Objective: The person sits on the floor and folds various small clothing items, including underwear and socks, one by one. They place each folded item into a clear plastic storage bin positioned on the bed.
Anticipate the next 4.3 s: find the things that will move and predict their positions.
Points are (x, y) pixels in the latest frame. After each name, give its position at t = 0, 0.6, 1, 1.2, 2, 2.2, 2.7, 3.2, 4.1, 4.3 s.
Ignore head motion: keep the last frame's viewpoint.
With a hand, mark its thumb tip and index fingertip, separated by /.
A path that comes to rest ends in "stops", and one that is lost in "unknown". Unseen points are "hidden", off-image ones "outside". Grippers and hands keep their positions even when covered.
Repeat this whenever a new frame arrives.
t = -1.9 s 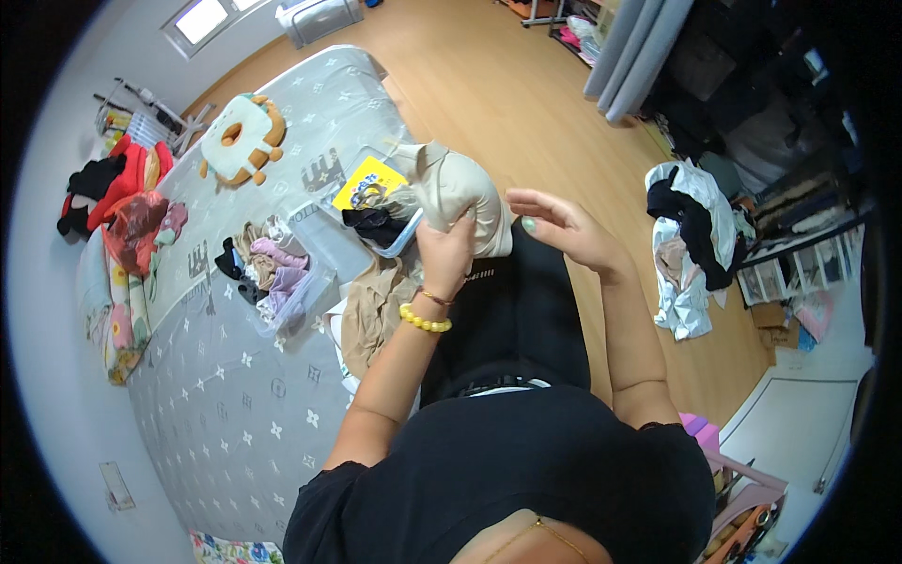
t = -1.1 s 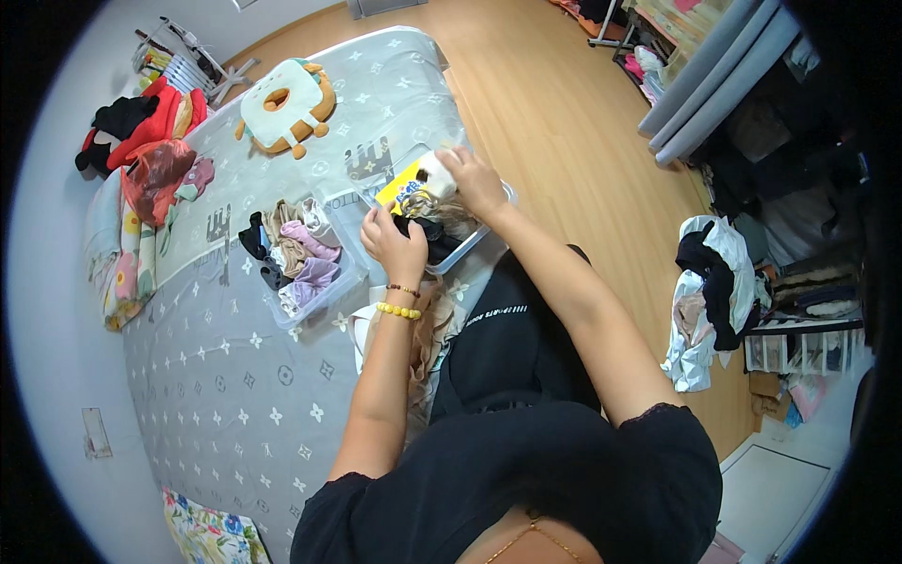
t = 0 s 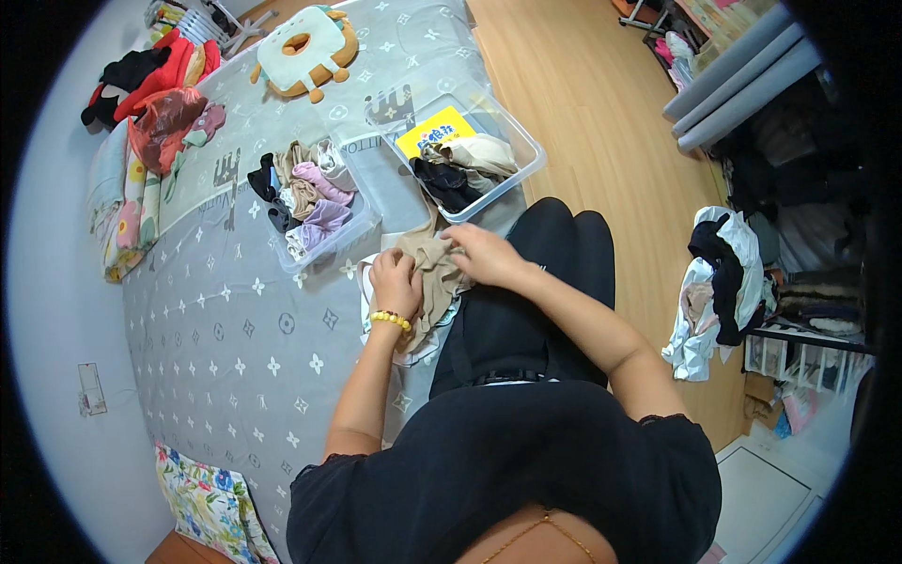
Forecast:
tan seamless bra: (434, 276) (473, 254) (642, 207) (694, 210) (552, 259) (543, 252) (568, 249) (573, 257) (612, 209) (614, 191)
left hand: (417, 268)/(411, 260) (430, 237)/(427, 220) (478, 219)/(483, 213) (559, 262)/(560, 205) (501, 244)/(503, 243) (498, 239)/(498, 224) (537, 243)/(525, 233) (564, 195)/(567, 199) (555, 124)/(568, 145) (555, 132)/(560, 131)
right hand: (456, 254)/(447, 232) (539, 183)/(516, 177) (723, 176)/(704, 147) (734, 185)/(714, 154) (608, 238)/(611, 227) (562, 274)/(555, 245) (564, 269)/(560, 263) (610, 250)/(598, 244) (631, 180)/(623, 166) (649, 161)/(647, 145)

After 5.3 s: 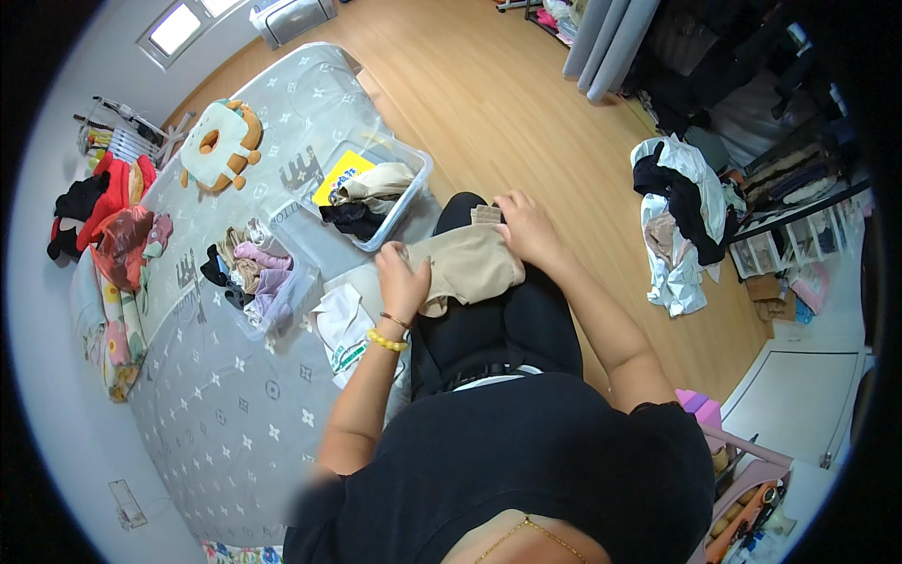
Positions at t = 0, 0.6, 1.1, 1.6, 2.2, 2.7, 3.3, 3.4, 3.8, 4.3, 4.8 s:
tan seamless bra: (465, 264) (460, 244) (384, 213) (349, 228) (314, 176) (307, 185) stops
light grey molded bra: (364, 286) (364, 286) (364, 286) (364, 286) (364, 286) (364, 286) (370, 301) (370, 301) (338, 267) (325, 242) (340, 231)
white undergarment with green stripe: (342, 329) (342, 329) (342, 329) (342, 329) (342, 329) (331, 326) (321, 340) (318, 340) (290, 348) (246, 326) (246, 326)
left hand: (421, 260)/(404, 244) (449, 281)/(440, 249) (417, 240)/(380, 211) (335, 239)/(334, 219) (327, 268)/(325, 263) (339, 324)/(322, 315) (331, 344)/(301, 332) (328, 346)/(298, 337) (343, 322)/(324, 312) (325, 273)/(322, 252) (330, 262)/(327, 246)
right hand: (500, 230)/(496, 208) (484, 266)/(463, 240) (411, 230)/(386, 215) (362, 217)/(350, 206) (335, 193)/(323, 193) (331, 184)/(325, 183) (379, 296)/(393, 262) (378, 298)/(389, 277) (357, 277)/(354, 258) (355, 249)/(359, 222) (361, 220)/(354, 213)

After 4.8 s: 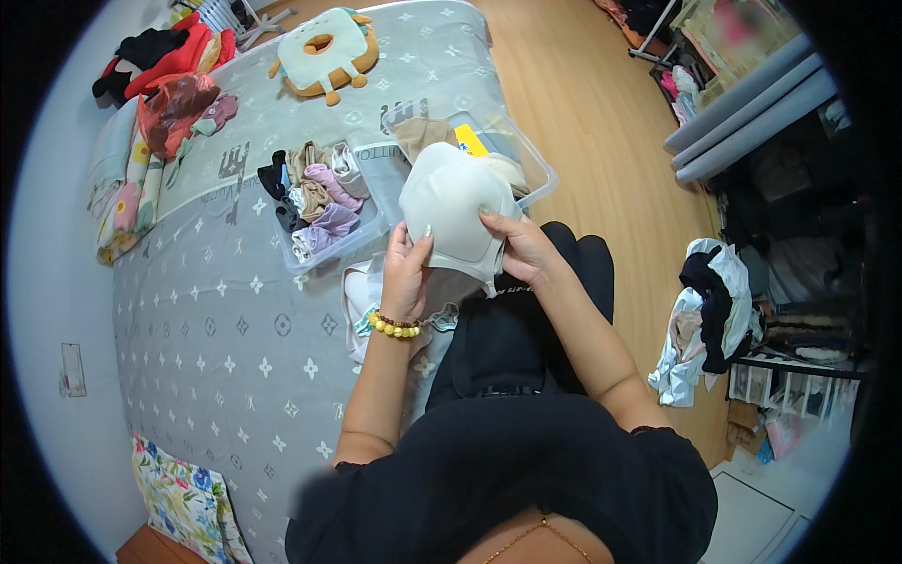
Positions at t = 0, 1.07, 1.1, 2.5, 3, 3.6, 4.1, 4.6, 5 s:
cream padded bra: (507, 173) (507, 173) (507, 173) (507, 173) (496, 181) (507, 188) (490, 180) (499, 191) (493, 177)
light grey molded bra: (455, 209) (476, 219) (476, 219) (518, 175) (517, 152) (501, 142) (466, 138) (500, 157) (503, 164)
left hand: (428, 233)/(426, 214) (434, 231)/(432, 202) (435, 231)/(432, 201) (473, 227)/(478, 198) (498, 186)/(501, 161) (502, 199)/(512, 182) (498, 209)/(497, 190) (494, 202)/(495, 186) (499, 195)/(498, 188)
right hand: (484, 210)/(471, 196) (510, 217)/(492, 195) (509, 219)/(493, 195) (531, 208)/(532, 182) (535, 153)/(522, 148) (535, 163)/(553, 143) (488, 140)/(478, 128) (514, 179)/(518, 174) (516, 193)/(521, 181)

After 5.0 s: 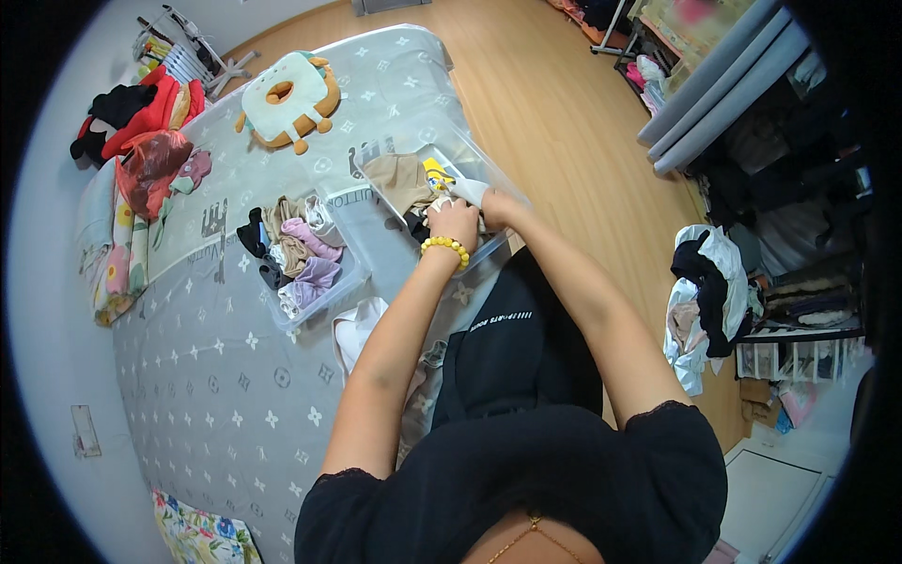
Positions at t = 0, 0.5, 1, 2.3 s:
white undergarment with green stripe: (355, 329) (355, 329) (378, 355) (511, 316)
left hand: (471, 224)/(470, 217) (470, 317)/(474, 301) (360, 355)/(333, 355) (467, 261)/(470, 238)
right hand: (489, 217)/(493, 204) (466, 212)/(460, 201) (405, 351)/(396, 332) (514, 305)/(520, 257)

